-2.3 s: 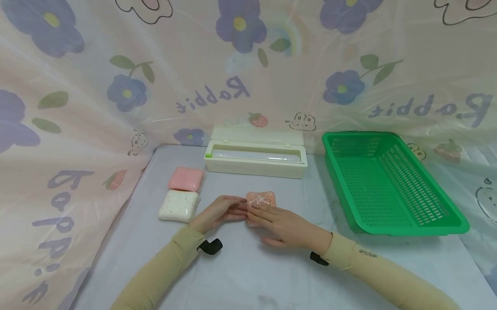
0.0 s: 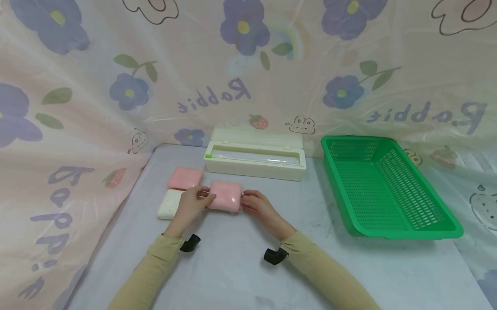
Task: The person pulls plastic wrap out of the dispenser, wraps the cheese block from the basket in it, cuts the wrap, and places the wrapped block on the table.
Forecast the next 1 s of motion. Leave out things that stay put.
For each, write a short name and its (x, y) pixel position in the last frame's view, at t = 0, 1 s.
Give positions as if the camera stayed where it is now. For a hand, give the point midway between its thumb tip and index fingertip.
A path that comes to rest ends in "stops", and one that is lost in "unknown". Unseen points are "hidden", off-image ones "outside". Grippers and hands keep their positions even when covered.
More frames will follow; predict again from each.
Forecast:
pink wrapped cheese block: (225, 196) (216, 191)
left hand: (214, 194) (205, 183)

